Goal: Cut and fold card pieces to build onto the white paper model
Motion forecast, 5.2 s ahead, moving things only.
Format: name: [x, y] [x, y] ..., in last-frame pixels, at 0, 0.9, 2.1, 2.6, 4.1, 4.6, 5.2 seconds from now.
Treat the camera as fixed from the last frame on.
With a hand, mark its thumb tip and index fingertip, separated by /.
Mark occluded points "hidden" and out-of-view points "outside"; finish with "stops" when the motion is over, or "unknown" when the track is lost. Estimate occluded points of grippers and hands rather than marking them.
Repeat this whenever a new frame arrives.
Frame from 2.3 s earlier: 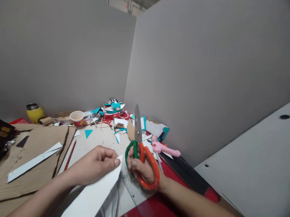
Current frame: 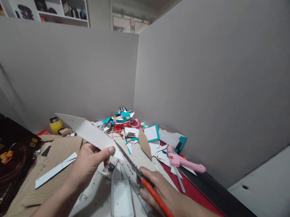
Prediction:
scissors with orange and green handles: [140, 175] [142, 182] [140, 182] [141, 185] [142, 155] [147, 156] [147, 156]
pointed white card piece: [91, 133] [94, 135] [92, 139] [90, 143] [101, 152] [110, 162] [126, 206]
left hand: [115, 148]/[107, 156] [116, 156]/[111, 162] [112, 148]/[113, 153] [111, 150]/[111, 158] [120, 154]/[121, 158] [130, 162]/[130, 167] [123, 153]/[122, 155]
right hand: [138, 192]/[144, 189] [137, 196]/[146, 198] [136, 200]/[143, 197] [135, 203]/[143, 199] [141, 160]/[147, 162] [142, 167]/[137, 164] [132, 168]/[137, 172]

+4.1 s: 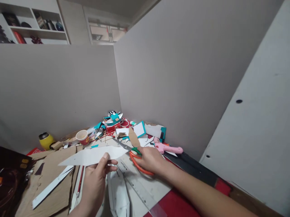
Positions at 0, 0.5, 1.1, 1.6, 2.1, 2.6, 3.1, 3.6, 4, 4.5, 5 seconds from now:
scissors with orange and green handles: [133, 152] [139, 151] stops
pointed white card piece: [94, 156] [103, 163] [123, 198] [119, 193] [118, 197] [118, 199] [119, 201] [121, 201] [115, 203] [112, 200] [115, 198]
white paper boat model: [119, 194] [119, 194] [119, 194] [119, 194] [118, 200] [117, 201] [118, 204] [121, 203] [115, 204] [112, 201] [115, 198]
left hand: [110, 153]/[112, 157] [119, 159]/[121, 163] [115, 154]/[115, 156] [116, 161]/[118, 162] [114, 161]/[118, 162] [114, 170]/[120, 161] [115, 173]/[120, 162] [117, 174]/[122, 164] [116, 172]/[120, 161] [117, 166]/[119, 161] [114, 157]/[117, 159]
right hand: [132, 156]/[138, 157] [129, 160]/[126, 159] [123, 164]/[128, 167] [117, 164]/[117, 165] [117, 166]/[118, 168] [118, 170]/[117, 163] [118, 169]/[119, 171] [119, 169]/[124, 170] [120, 170]/[127, 173] stops

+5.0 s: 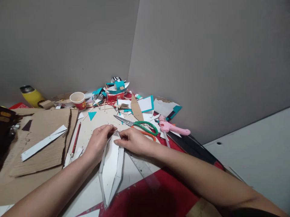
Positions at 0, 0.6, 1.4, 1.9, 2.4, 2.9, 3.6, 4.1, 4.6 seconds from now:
pointed white card piece: [111, 165] [110, 151] [114, 153] [115, 154] [115, 152] [117, 148] [118, 141] [115, 129] [114, 128]
white paper boat model: [111, 168] [115, 152] [120, 154] [121, 154] [121, 153] [121, 148] [124, 139] [119, 126] [116, 124]
left hand: [115, 126]/[117, 130] [118, 128]/[118, 127] [121, 132]/[119, 125] [120, 130]/[122, 130] [120, 130]/[120, 127] [120, 130]/[121, 127] [120, 128]/[119, 123] [116, 124]/[115, 119] [114, 123]/[113, 121]
right hand: [117, 142]/[125, 144] [119, 128]/[121, 131] [122, 127]/[122, 129] [122, 123]/[120, 127] [121, 125]/[119, 127] [123, 124]/[120, 122] [125, 123]/[121, 124] [117, 134]/[117, 126] [115, 139]/[115, 139]

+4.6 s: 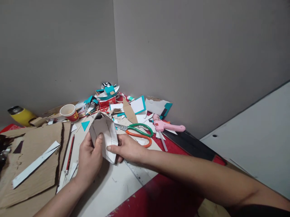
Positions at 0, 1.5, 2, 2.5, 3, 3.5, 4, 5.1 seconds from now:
pointed white card piece: [105, 139] [111, 153] [114, 160] [117, 162] [120, 166] [120, 167] [119, 168] [116, 170]
white paper boat model: [104, 136] [112, 152] [115, 160] [118, 163] [121, 167] [122, 168] [120, 169] [117, 171]
left hand: [103, 134]/[103, 131] [109, 137]/[111, 140] [107, 137]/[109, 133] [111, 139]/[116, 133] [113, 139]/[117, 135] [114, 140]/[117, 134] [113, 139]/[117, 135] [112, 139]/[116, 132]
right hand: [108, 149]/[108, 150] [113, 135]/[110, 133] [110, 141]/[108, 141] [114, 134]/[114, 138] [117, 134]/[118, 139] [117, 134]/[119, 139] [115, 136]/[112, 138] [114, 135]/[110, 135]

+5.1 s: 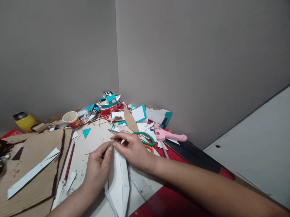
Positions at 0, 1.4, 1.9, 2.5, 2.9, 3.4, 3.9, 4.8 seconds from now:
pointed white card piece: [116, 181] [114, 169] [122, 172] [125, 176] [124, 180] [124, 180] [114, 161] [112, 152]
white paper boat model: [118, 182] [115, 171] [121, 174] [124, 179] [122, 182] [122, 182] [112, 164] [112, 154]
left hand: [113, 147]/[117, 140] [112, 144]/[114, 140] [109, 143]/[107, 138] [110, 146]/[112, 140] [110, 147]/[111, 142] [112, 145]/[111, 141] [98, 135]/[97, 133] [106, 140]/[105, 139]
right hand: [116, 143]/[112, 143] [116, 143]/[120, 148] [114, 144]/[117, 150] [114, 144]/[113, 147] [114, 146]/[113, 148] [114, 146]/[113, 148] [114, 152]/[105, 142] [118, 148]/[107, 138]

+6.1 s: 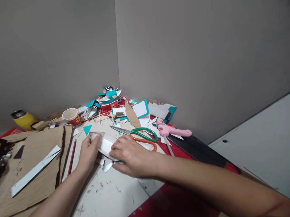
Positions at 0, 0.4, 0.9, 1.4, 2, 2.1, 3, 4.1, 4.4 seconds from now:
pointed white card piece: [106, 146] [104, 143] [105, 139] [107, 134] [109, 145] [109, 145] [108, 147] [99, 143] [95, 150]
white paper boat model: [105, 147] [103, 145] [105, 138] [107, 136] [109, 147] [109, 147] [108, 149] [98, 142] [95, 151]
left hand: [101, 134]/[101, 135] [98, 133]/[97, 134] [96, 132]/[96, 131] [92, 128]/[95, 126] [103, 157]/[103, 157] [103, 157]/[103, 156] [98, 157]/[100, 155] [91, 129]/[86, 123] [91, 135]/[91, 128]
right hand: [113, 168]/[113, 160] [114, 159]/[113, 156] [119, 146]/[117, 141] [120, 139]/[121, 139] [116, 153]/[116, 152] [116, 153]/[116, 152] [114, 155]/[112, 152] [108, 161]/[103, 142] [110, 151]/[104, 141]

